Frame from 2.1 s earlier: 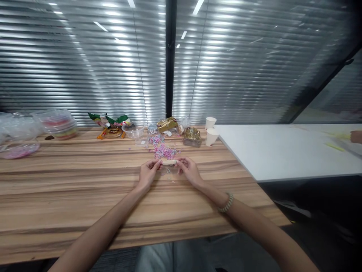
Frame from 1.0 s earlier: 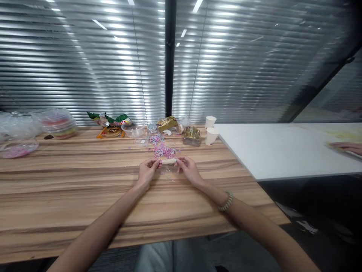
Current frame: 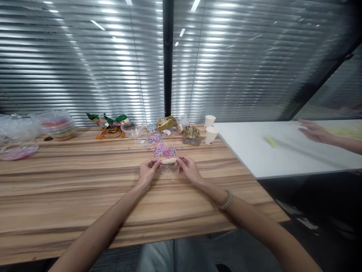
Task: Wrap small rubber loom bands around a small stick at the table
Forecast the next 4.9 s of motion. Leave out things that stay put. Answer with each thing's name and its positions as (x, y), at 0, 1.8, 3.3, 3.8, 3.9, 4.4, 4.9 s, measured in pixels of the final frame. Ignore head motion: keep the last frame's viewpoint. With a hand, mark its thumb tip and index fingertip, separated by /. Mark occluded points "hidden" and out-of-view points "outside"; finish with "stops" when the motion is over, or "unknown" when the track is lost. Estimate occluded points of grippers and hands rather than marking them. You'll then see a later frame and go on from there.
small beige stick: (169, 161) (170, 161) outside hidden hidden hidden hidden
bunch of small yellow sticks: (271, 141) hidden (233, 140) (166, 164) (166, 165) (173, 166) (168, 168)

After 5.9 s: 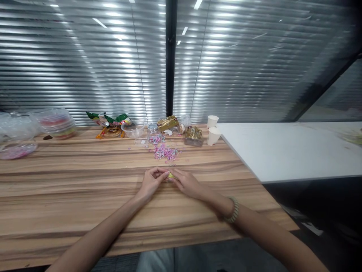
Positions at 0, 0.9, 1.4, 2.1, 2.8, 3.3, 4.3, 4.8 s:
bunch of small yellow sticks: (170, 176) (175, 166) (175, 166) (177, 162) (175, 165) (176, 163) (173, 168) (174, 166)
left hand: (171, 173)/(169, 174) (160, 167)/(161, 159) (162, 167)/(162, 158) (164, 167)/(163, 165) (172, 174)/(170, 173) (174, 177)/(175, 173) (172, 176)/(175, 178) (167, 173)/(166, 168)
right hand: (171, 180)/(164, 171) (176, 170)/(171, 169) (175, 170)/(171, 169) (178, 170)/(169, 166) (173, 173)/(167, 170) (175, 172)/(169, 171) (171, 177)/(168, 178) (173, 174)/(169, 176)

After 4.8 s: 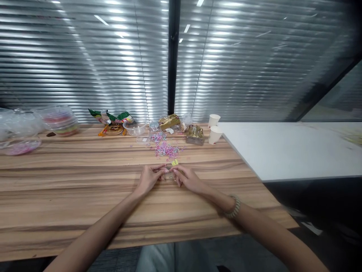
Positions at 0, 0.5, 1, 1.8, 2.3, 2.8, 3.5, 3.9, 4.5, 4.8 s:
bunch of small yellow sticks: (175, 163) (171, 170) (172, 173) (171, 172) (175, 164) (171, 173) (170, 176) (173, 170) (184, 167) (186, 161)
left hand: (167, 170)/(167, 166) (170, 172)/(170, 165) (171, 173)/(171, 170) (173, 177)/(174, 175) (175, 177)/(178, 177) (171, 170)/(171, 175) (169, 168)/(169, 168) (172, 172)/(172, 169) (172, 172)/(175, 166) (170, 168)/(172, 163)
right hand: (174, 171)/(169, 174) (172, 175)/(171, 159) (172, 176)/(166, 164) (177, 177)/(175, 178) (177, 166)/(175, 173) (175, 175)/(172, 178) (176, 177)/(173, 180) (176, 174)/(171, 174) (182, 160)/(181, 167) (181, 160)/(179, 165)

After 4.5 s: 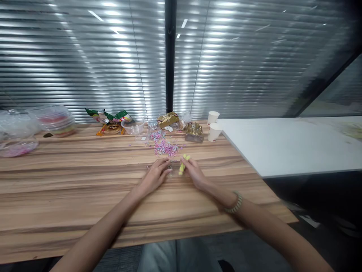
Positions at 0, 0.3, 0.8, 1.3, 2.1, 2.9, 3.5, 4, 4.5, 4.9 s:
bunch of small yellow sticks: (183, 165) (185, 159) (182, 164) (183, 167) (182, 164) (182, 164) (173, 164) (170, 171) (175, 162) (175, 162)
left hand: (172, 170)/(175, 164) (169, 166)/(172, 161) (173, 167)/(173, 165) (173, 169)/(172, 165) (174, 169)/(173, 163) (175, 176)/(178, 176) (169, 169)/(169, 158) (174, 175)/(176, 163) (173, 171)/(177, 174) (174, 173)/(175, 181)
right hand: (181, 157)/(181, 164) (180, 158)/(179, 163) (174, 167)/(174, 165) (175, 169)/(173, 166) (174, 166)/(176, 165) (175, 166)/(176, 166) (174, 166)/(168, 166) (173, 171)/(171, 177) (177, 163)/(179, 172) (177, 162)/(177, 169)

